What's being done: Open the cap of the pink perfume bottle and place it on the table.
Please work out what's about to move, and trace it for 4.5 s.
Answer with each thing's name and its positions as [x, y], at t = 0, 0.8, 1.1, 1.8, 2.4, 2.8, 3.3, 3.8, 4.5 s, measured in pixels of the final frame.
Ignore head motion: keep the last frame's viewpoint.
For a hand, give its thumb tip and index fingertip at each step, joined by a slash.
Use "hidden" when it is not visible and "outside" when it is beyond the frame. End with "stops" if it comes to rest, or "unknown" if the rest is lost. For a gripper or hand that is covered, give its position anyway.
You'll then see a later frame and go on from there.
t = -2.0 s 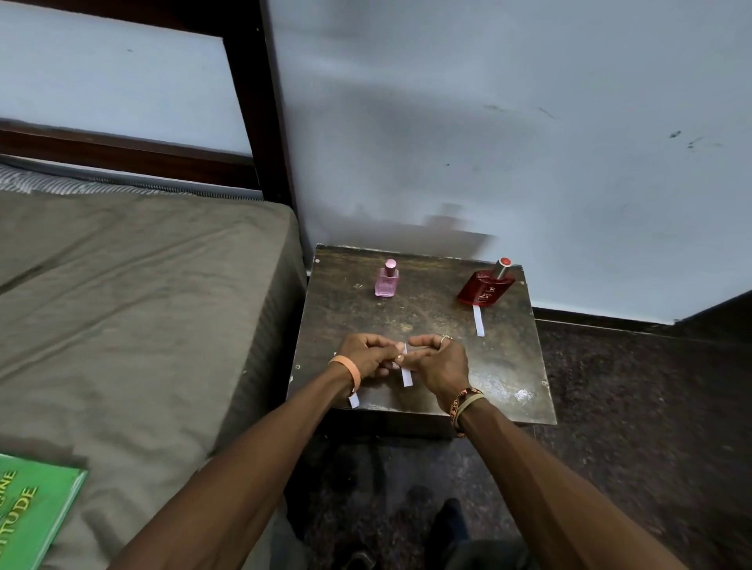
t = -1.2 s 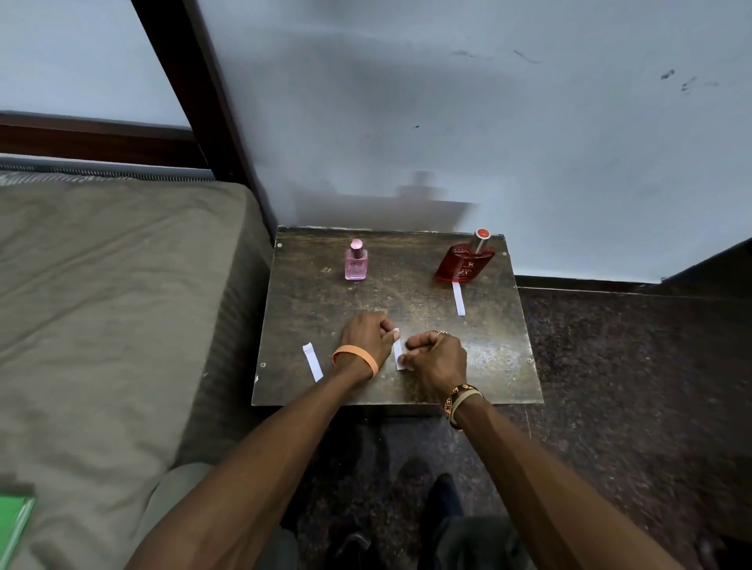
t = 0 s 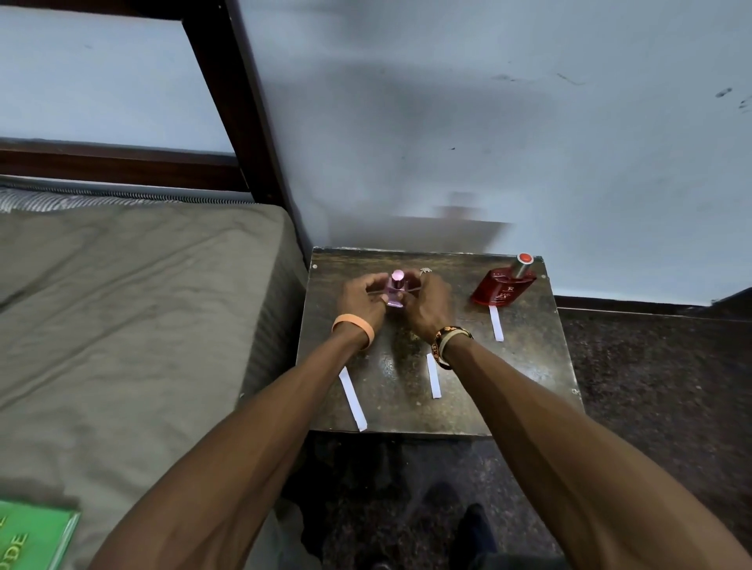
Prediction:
pink perfume bottle: [395, 295] [529, 354] [526, 389] stops
pink perfume cap: [398, 276] [545, 333] [543, 373] [543, 378] stops
left hand: [381, 301]/[388, 279] [516, 362]/[532, 338] [531, 396]/[538, 374] [541, 389]/[553, 368] [544, 386]/[550, 364] [538, 389]/[552, 348] [543, 386]/[549, 356] [535, 384]/[550, 357] [537, 384]/[546, 358]
right hand: [403, 295]/[394, 281] [544, 356]/[536, 343] [530, 391]/[530, 380] [546, 393]/[530, 387] [546, 388]/[533, 391] [541, 393]/[528, 385] [543, 393]/[528, 388] [536, 395]/[528, 387] [534, 395]/[526, 385]

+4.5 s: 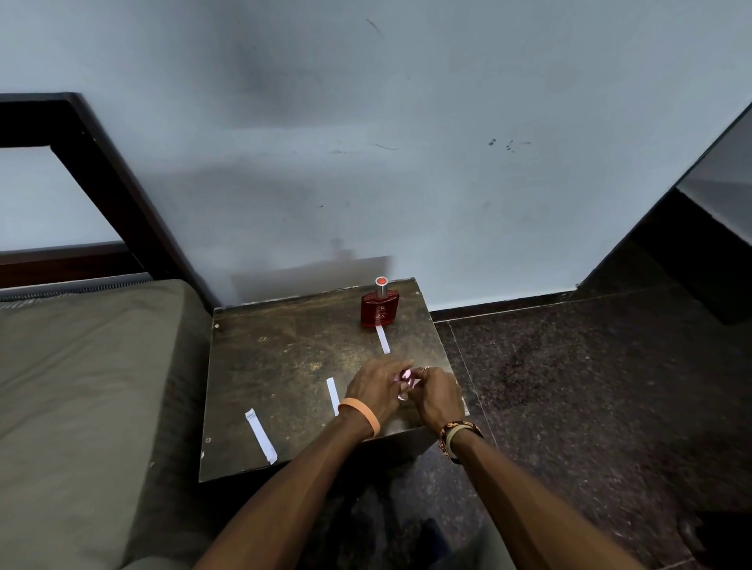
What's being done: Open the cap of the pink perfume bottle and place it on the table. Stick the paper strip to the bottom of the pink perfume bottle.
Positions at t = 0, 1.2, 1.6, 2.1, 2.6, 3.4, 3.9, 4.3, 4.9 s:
short white paper strip: [333, 396] [333, 396] [333, 396] [333, 396] [333, 396] [333, 396] [335, 401] [329, 376] [345, 370]
pink perfume cap: [407, 374] [283, 342] [228, 368] [226, 381] stops
left hand: [405, 378]/[410, 356] [290, 347]/[285, 334] [233, 377]/[233, 361] [229, 390]/[231, 378] [247, 358]/[248, 348] [334, 382]/[330, 378] [328, 382]/[327, 389] [326, 370]/[323, 369] [342, 348]/[344, 351]
right hand: [408, 389]/[401, 382] [300, 343]/[280, 330] [241, 376]/[218, 368] [237, 390]/[217, 383] [311, 363]/[311, 359] [339, 403]/[340, 395] [338, 401]/[341, 392] [324, 381]/[330, 365] [339, 370]/[350, 356]

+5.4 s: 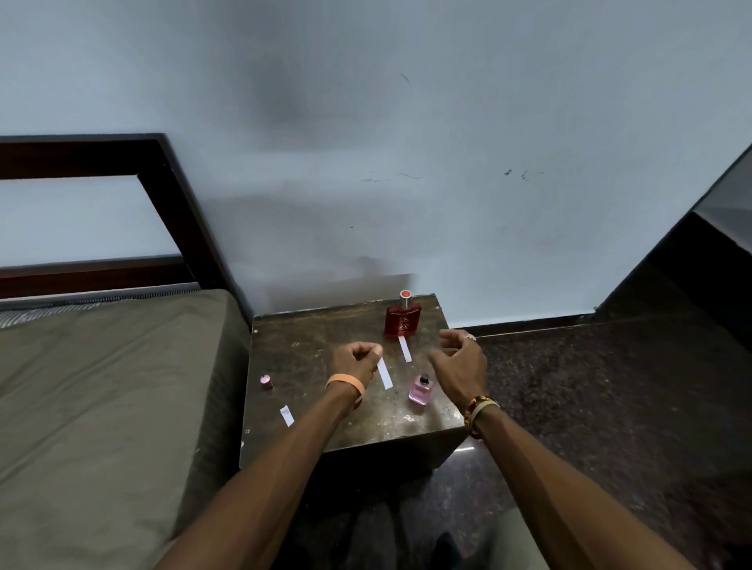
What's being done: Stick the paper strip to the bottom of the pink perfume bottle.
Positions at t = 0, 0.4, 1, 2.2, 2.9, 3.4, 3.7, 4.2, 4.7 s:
short white paper strip: [384, 373] [390, 395] [385, 381] [353, 364] [352, 371] [346, 372] [347, 370] [343, 375] [356, 427]
pink perfume bottle: [421, 391] [421, 391] [404, 358] [388, 381] [376, 380] [373, 400] [375, 398] [369, 388] [393, 396]
left hand: [378, 350]/[380, 352] [390, 374]/[390, 376] [379, 353]/[380, 357] [350, 324]/[348, 317] [350, 340]/[349, 333] [341, 338]/[342, 328] [340, 338]/[340, 328] [339, 341]/[339, 334] [364, 391]/[368, 390]
right hand: [432, 357]/[438, 338] [410, 402]/[417, 386] [404, 349]/[407, 345] [376, 396]/[363, 332] [363, 388]/[354, 339] [364, 408]/[352, 355] [366, 409]/[354, 360] [355, 387]/[346, 345] [376, 405]/[384, 367]

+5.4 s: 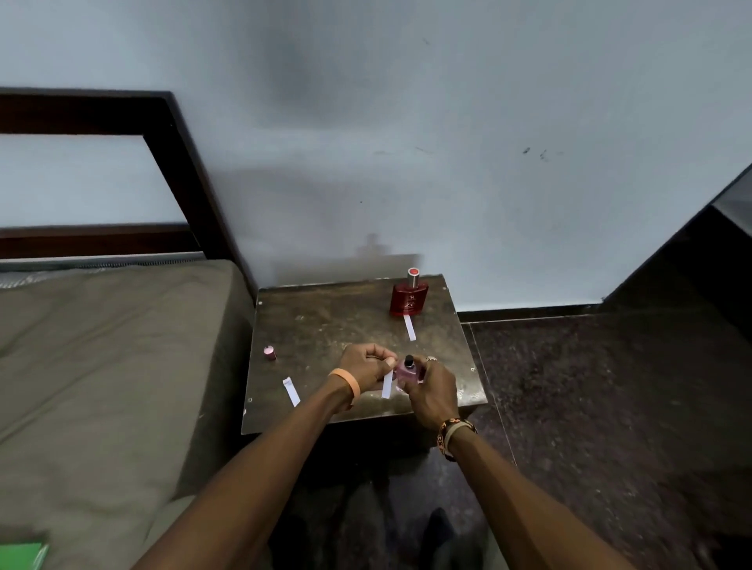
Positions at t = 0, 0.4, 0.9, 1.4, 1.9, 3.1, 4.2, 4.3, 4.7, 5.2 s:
short white paper strip: [388, 382] [415, 370] [420, 373] [386, 367] [328, 387] [360, 368] [356, 341] [357, 401] [330, 373] [342, 369]
pink perfume bottle: [408, 374] [433, 360] [439, 362] stops
left hand: [392, 364]/[393, 363] [419, 355]/[421, 352] [423, 359]/[425, 357] [396, 352]/[394, 341] [343, 378]/[334, 353] [286, 318]/[282, 320] [292, 325]/[288, 322] [293, 328]/[289, 325] [292, 333]/[289, 327] [285, 341]/[285, 337]
right hand: [399, 381]/[400, 367] [425, 363]/[427, 353] [427, 369]/[434, 357] [410, 335]/[409, 342] [343, 365]/[340, 381] [369, 349]/[372, 374] [350, 348]/[347, 367] [360, 366]/[368, 396] [342, 344]/[343, 373] [348, 344]/[348, 365]

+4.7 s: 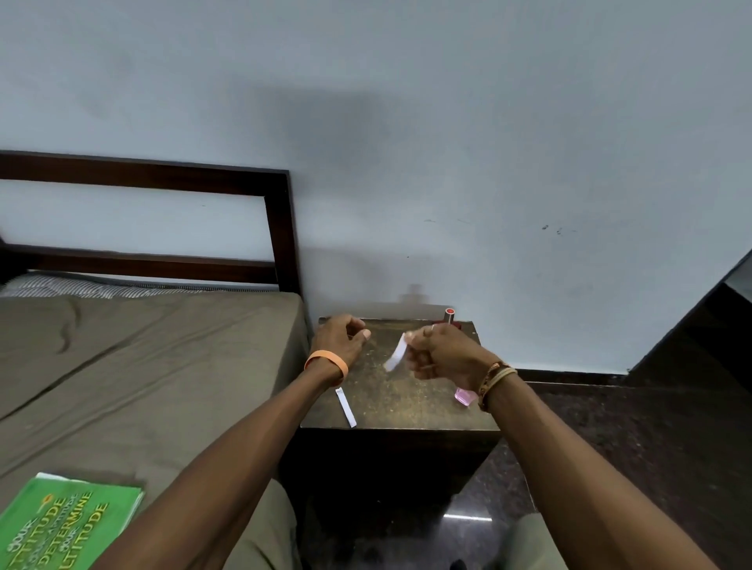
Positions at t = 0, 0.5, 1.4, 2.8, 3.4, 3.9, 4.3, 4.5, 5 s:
short white paper strip: [396, 355] [398, 363] [405, 352] [381, 356] [378, 361] [375, 358] stops
left hand: [366, 331]/[363, 328] [355, 342]/[355, 340] [358, 331]/[357, 327] [379, 358]/[378, 351] [373, 359]/[371, 357] [372, 354]/[373, 349] stops
right hand: [405, 337]/[405, 355] [403, 346]/[403, 360] [413, 335]/[412, 351] [382, 343]/[382, 353] [380, 349]/[379, 357] [376, 343]/[376, 346] stops

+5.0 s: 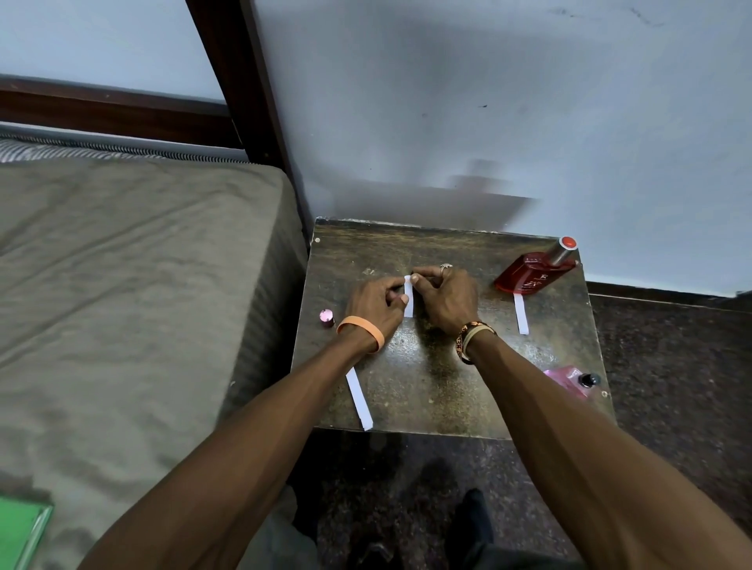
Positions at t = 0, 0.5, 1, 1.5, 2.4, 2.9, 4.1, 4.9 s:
pink perfume cap: [327, 316] [318, 317] [310, 318] [343, 317] [628, 369] [611, 373] [599, 379] [599, 381]
left hand: [404, 295]/[410, 279] [322, 277]/[323, 269] [303, 315]/[306, 303] [341, 310]/[342, 290] [587, 391]/[576, 351] [599, 400]/[597, 381] [606, 400]/[597, 375] [603, 399]/[604, 383]
right hand: [416, 275]/[415, 270] [341, 305]/[336, 282] [322, 329]/[316, 317] [338, 326]/[343, 304] [632, 381]/[620, 356] [619, 387]/[603, 358] [595, 385]/[590, 372] [583, 382]/[592, 359]

